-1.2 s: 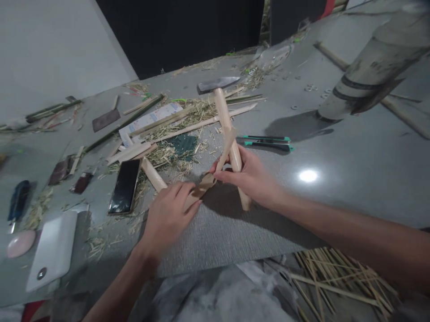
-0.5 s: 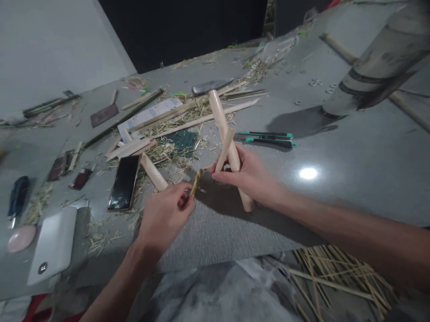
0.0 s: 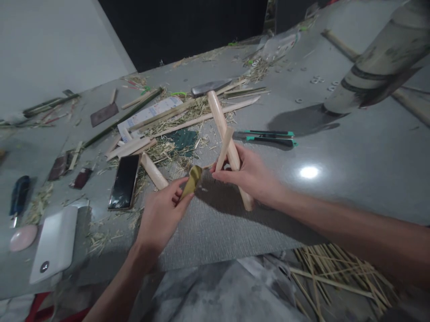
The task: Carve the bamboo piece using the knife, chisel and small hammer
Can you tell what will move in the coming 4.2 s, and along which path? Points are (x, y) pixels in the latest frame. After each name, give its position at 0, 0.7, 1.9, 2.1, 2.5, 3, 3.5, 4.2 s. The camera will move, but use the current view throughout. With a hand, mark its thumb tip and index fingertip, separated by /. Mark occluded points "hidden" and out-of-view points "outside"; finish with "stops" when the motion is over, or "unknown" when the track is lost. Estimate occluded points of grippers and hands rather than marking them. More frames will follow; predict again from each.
small wooden-handled hammer: (226, 138) (227, 140) (220, 129) (236, 80) (177, 65) (195, 64) (231, 142) (235, 144)
wooden-handled chisel: (224, 151) (223, 150) (222, 157) (231, 138) (204, 140) (207, 126) (221, 144) (221, 150)
short carved bamboo piece: (191, 183) (188, 188) (192, 189) (199, 189) (201, 190) (199, 188) (205, 180) (207, 182)
left hand: (192, 192)/(191, 181) (182, 192)/(180, 179) (193, 191)/(193, 191) (200, 192)/(199, 195) (200, 192)/(198, 194) (192, 192)/(190, 198) (192, 194)/(199, 194) (137, 174)/(125, 158)
right hand: (211, 174)/(217, 162) (211, 172)/(217, 161) (209, 183)/(215, 168) (209, 171)/(219, 151) (189, 186)/(194, 164) (195, 168)/(204, 149) (227, 159)/(235, 154) (226, 160)/(237, 156)

